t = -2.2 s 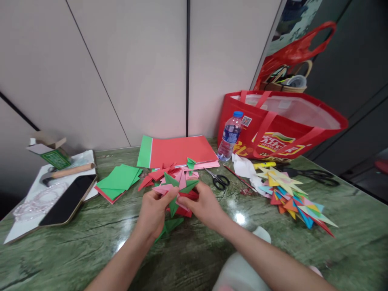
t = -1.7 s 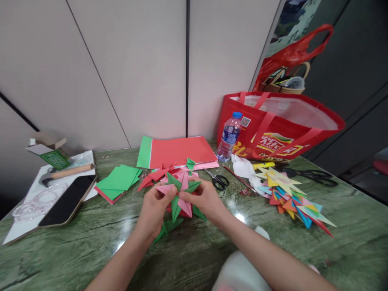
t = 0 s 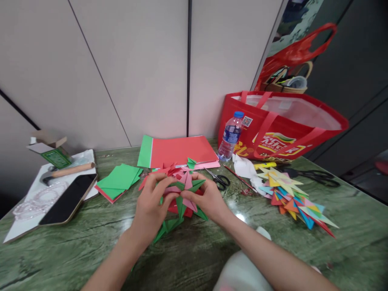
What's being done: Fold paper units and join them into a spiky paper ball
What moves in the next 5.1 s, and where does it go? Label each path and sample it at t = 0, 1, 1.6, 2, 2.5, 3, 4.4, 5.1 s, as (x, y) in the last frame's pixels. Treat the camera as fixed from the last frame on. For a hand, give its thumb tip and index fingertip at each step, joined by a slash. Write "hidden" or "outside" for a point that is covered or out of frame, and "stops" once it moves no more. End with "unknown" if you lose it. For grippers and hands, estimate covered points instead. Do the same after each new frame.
left hand: (172, 190)/(178, 181) (177, 190)/(176, 188) (173, 198)/(178, 204) (170, 199)/(174, 199) (174, 194)/(169, 189) (174, 192)/(175, 185) (170, 190)/(173, 190) (169, 188)/(172, 188)
right hand: (181, 193)/(184, 183) (182, 194)/(188, 182) (180, 196)/(186, 185) (180, 197)/(184, 186) (178, 201)/(183, 189) (177, 200)/(184, 189) (178, 200)/(178, 188) (177, 200)/(177, 195)

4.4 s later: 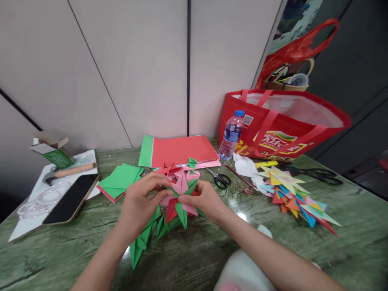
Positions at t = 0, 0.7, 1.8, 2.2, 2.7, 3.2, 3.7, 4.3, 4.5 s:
left hand: (171, 189)/(174, 189) (170, 187)/(173, 187) (170, 193)/(171, 196) (167, 192)/(172, 195) (165, 193)/(169, 201) (166, 190)/(169, 199) (174, 191)/(174, 191) stops
right hand: (179, 199)/(179, 187) (178, 199)/(178, 194) (183, 199)/(179, 192) (181, 202)/(180, 194) (181, 205)/(180, 196) (181, 206)/(181, 200) (179, 203)/(177, 198) (180, 201)/(180, 195) (180, 200)/(181, 191)

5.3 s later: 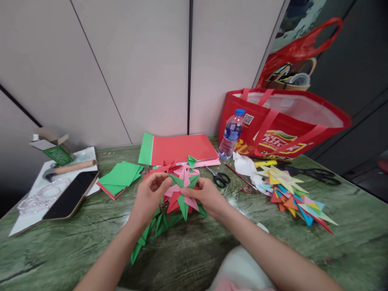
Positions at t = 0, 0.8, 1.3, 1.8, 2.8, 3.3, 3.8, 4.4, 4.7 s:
green, pink and red origami star: (183, 191) (180, 196) (180, 197) (181, 196) (182, 195) (183, 191) (173, 186) (179, 189) (184, 188)
left hand: (174, 179)/(171, 180) (167, 179)/(167, 192) (168, 179)/(168, 185) (170, 179)/(168, 188) (174, 180)/(170, 184) (183, 185)/(181, 190) (167, 178)/(168, 189) (173, 182)/(175, 189) (178, 185)/(178, 180)
right hand: (181, 192)/(181, 185) (184, 184)/(186, 188) (183, 185)/(188, 192) (183, 184)/(188, 192) (179, 191)/(182, 181) (181, 187)/(185, 190) (185, 180)/(183, 174) (183, 182)/(183, 185) (184, 182)/(188, 187)

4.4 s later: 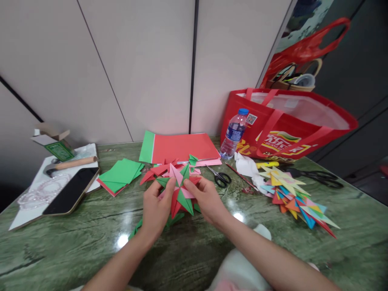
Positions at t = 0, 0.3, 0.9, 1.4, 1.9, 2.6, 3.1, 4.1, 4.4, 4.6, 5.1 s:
green, pink and red origami star: (180, 188) (185, 187) (180, 181) (182, 188) (182, 192) (183, 193) (184, 192) (179, 185) (182, 187) (177, 182) (184, 179)
left hand: (175, 180)/(176, 187) (180, 184)/(179, 179) (173, 177)/(170, 182) (172, 174)/(172, 173) (173, 178)/(171, 181) (169, 177)/(164, 190) (172, 178)/(164, 190) (171, 176)/(169, 176) (175, 180)/(172, 179) (172, 176)/(166, 174) (161, 168)/(173, 171)
right hand: (185, 180)/(184, 184) (186, 181)/(189, 186) (188, 177)/(185, 174) (185, 182)/(180, 180) (182, 185)/(180, 184) (184, 183)/(182, 186) (185, 182)/(184, 185) (190, 174)/(188, 187) (188, 177)/(195, 197) (182, 184)/(182, 182) (183, 183)/(182, 176)

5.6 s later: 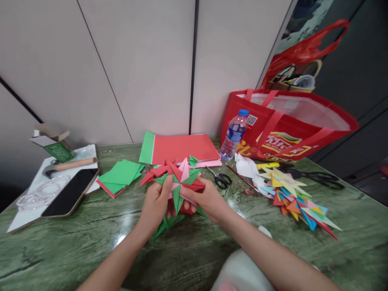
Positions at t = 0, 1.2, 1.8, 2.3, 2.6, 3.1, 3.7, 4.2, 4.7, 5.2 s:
green, pink and red origami star: (181, 184) (186, 192) (189, 186) (187, 187) (188, 185) (194, 179) (177, 182) (170, 179) (182, 185) (180, 191)
left hand: (177, 179)/(179, 204) (188, 190)/(176, 206) (187, 190)/(186, 196) (186, 191)/(184, 195) (180, 182)/(181, 196) (182, 183)/(187, 184) (183, 184)/(182, 198) (176, 179)/(172, 190) (183, 185)/(183, 189) (185, 193)/(175, 201)
right hand: (180, 191)/(181, 189) (188, 182)/(189, 176) (192, 176)/(191, 175) (186, 186)/(188, 177) (189, 183)/(190, 175) (195, 176)/(198, 174) (183, 195)/(173, 188) (191, 184)/(187, 177) (186, 184)/(187, 181) (182, 188)/(191, 190)

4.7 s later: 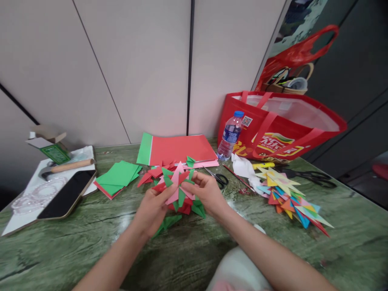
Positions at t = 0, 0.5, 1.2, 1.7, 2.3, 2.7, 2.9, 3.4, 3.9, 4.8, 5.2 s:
green, pink and red origami star: (178, 186) (177, 192) (177, 190) (175, 191) (174, 191) (174, 190) (173, 190) (175, 190) (177, 191) (179, 196) (178, 196)
left hand: (179, 185)/(179, 189) (182, 193)/(171, 202) (176, 195)/(178, 195) (173, 196)/(176, 198) (172, 197)/(175, 196) (176, 198)/(178, 200) (175, 198)/(178, 200) (175, 197)/(177, 201) (178, 197)/(174, 208) (184, 196)/(168, 205) (183, 195)/(167, 205)
right hand: (182, 185)/(183, 182) (178, 189)/(188, 190) (179, 190)/(180, 189) (178, 191)/(177, 190) (178, 193)/(176, 195) (179, 192)/(174, 194) (179, 193)/(173, 195) (178, 191)/(177, 192) (178, 192)/(186, 186) (182, 187)/(182, 181) (179, 191)/(178, 191)

